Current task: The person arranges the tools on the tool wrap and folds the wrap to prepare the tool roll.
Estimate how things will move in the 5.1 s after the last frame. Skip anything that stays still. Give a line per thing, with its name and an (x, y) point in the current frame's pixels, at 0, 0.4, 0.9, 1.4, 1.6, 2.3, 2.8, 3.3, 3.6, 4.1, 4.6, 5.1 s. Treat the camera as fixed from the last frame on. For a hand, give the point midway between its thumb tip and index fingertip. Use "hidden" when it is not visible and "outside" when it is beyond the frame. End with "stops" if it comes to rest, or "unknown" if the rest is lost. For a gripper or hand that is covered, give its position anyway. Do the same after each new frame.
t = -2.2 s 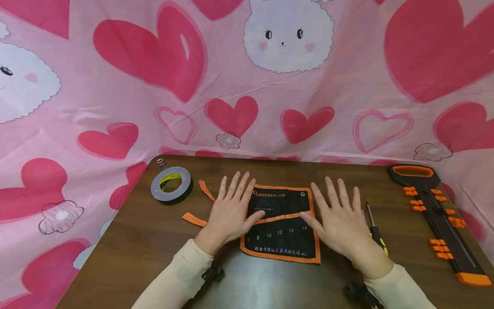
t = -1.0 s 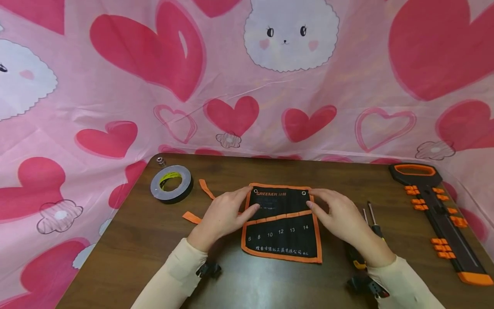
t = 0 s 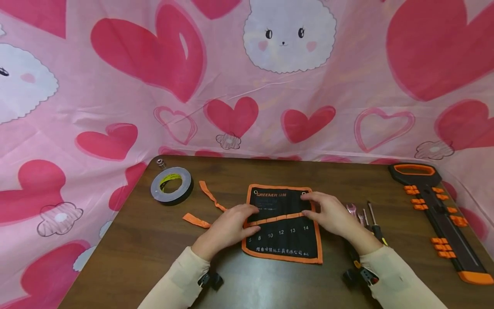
left hand: (260, 222) (258, 225) (258, 221) (258, 217) (259, 216) (261, 213) (262, 211) (258, 224) (257, 229) (257, 227) (255, 225) (253, 222)
right hand: (302, 207) (302, 213) (302, 217) (302, 219) (301, 221) (302, 223) (302, 218) (300, 204) (300, 206) (301, 207) (302, 209) (304, 213)

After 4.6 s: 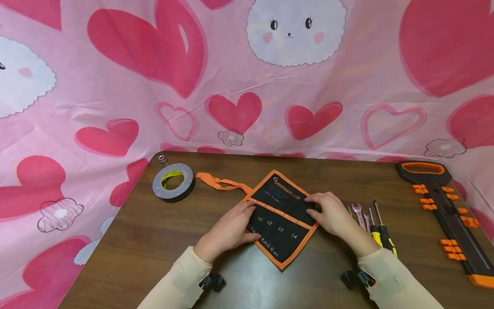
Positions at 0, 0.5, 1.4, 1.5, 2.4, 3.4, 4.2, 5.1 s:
left hand: (258, 223) (256, 220) (254, 218) (254, 217) (255, 214) (259, 219) (260, 213) (260, 212)
right hand: (306, 208) (307, 212) (308, 219) (309, 216) (298, 209) (302, 217) stops

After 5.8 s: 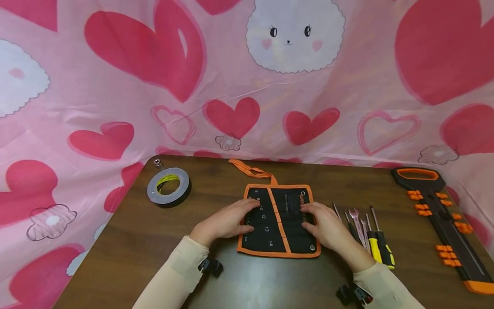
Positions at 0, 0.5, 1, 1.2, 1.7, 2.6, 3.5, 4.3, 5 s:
long black-handled screwdriver: (343, 224) (343, 224) (343, 224) (343, 224) (343, 224) (343, 224) (343, 224) (343, 224) (348, 242)
left hand: (257, 218) (257, 219) (259, 219) (259, 220) (262, 226) (262, 227) unknown
right hand: (301, 221) (301, 220) (301, 220) (300, 220) (303, 220) (341, 224) (362, 247) (356, 259) (354, 260)

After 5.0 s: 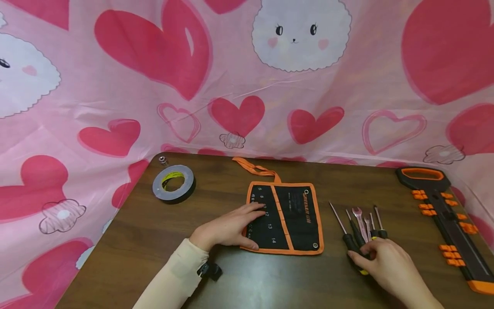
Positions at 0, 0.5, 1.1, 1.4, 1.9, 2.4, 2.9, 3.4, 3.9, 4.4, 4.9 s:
long black-handled screwdriver: (348, 239) (355, 231) (354, 227) (349, 230) (341, 232) (332, 233) (326, 233) (321, 236) (315, 236) (309, 236) (303, 237)
right hand: (356, 258) (367, 246) (367, 238) (364, 238) (355, 237) (348, 236) (342, 235) (336, 237) (330, 238) (323, 238) (318, 239)

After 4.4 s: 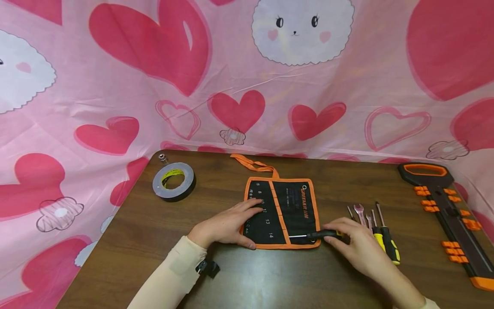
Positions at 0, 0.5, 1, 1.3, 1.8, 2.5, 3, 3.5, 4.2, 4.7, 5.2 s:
long black-handled screwdriver: (311, 235) (304, 236) (300, 236) (296, 236) stops
right hand: (325, 236) (320, 237) (316, 237) (311, 237) (309, 235) (309, 237) (309, 236) (306, 236) stops

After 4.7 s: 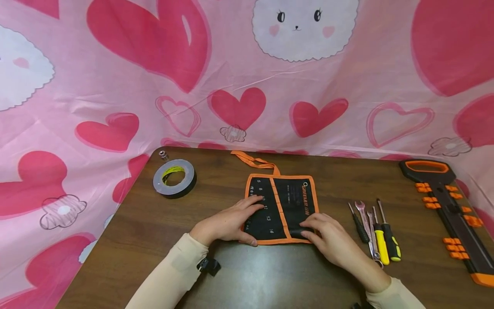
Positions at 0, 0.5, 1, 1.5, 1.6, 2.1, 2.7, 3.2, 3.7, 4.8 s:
right hand: (301, 233) (304, 234) (319, 233) (339, 234) (343, 234) (362, 236) (385, 238) (396, 239) (396, 242) (400, 236)

